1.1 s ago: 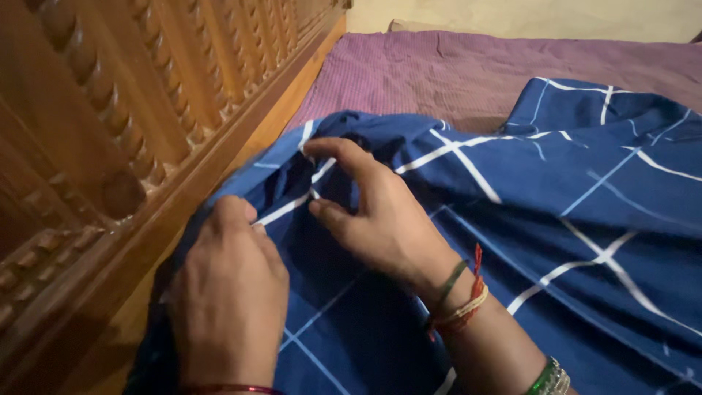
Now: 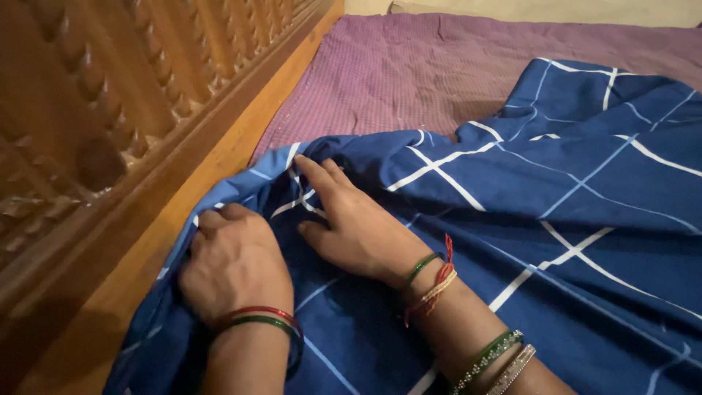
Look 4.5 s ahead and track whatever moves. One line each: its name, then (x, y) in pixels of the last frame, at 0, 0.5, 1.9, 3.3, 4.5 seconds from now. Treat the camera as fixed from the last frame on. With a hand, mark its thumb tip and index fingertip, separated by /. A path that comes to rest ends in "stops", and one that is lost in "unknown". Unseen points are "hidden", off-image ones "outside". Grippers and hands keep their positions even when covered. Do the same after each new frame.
blue checked bedsheet: (466, 236) (466, 227) (455, 229) (446, 244) (441, 243)
left hand: (238, 223)/(228, 224) (273, 207)/(246, 205) (242, 206)/(239, 204) (265, 217)/(248, 209) (276, 224)/(258, 198)
right hand: (304, 231)/(304, 155) (312, 215)/(300, 131) (281, 190)/(252, 178) (266, 215)/(249, 196) (261, 199)/(259, 188)

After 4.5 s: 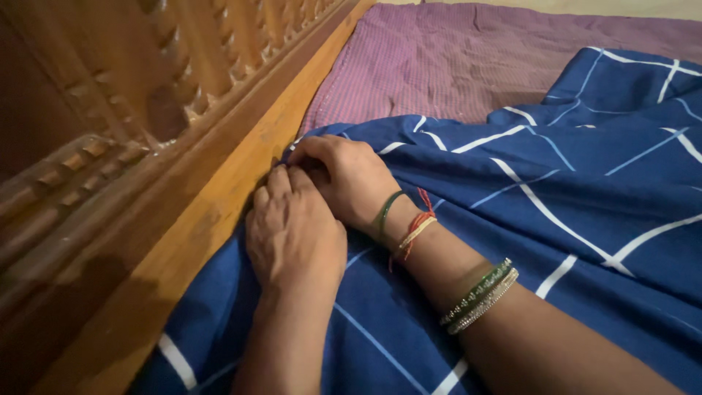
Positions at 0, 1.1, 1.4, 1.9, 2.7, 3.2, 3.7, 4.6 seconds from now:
blue checked bedsheet: (483, 225) (487, 220) (487, 221) (480, 219) (481, 215) (487, 222) (504, 227) (578, 232)
left hand: (311, 198)/(293, 172) (313, 204)/(301, 171) (316, 188)/(301, 156) (311, 196)/(307, 152) (339, 210)/(332, 160) (344, 218)/(345, 156) (370, 216)/(362, 163) (424, 248)/(426, 179)
right hand: (297, 171)/(295, 161) (309, 183)/(296, 152) (328, 175)/(339, 118) (320, 188)/(323, 149) (331, 172)/(329, 155) (363, 180)/(371, 160) (372, 182)/(408, 144) (432, 220)/(450, 180)

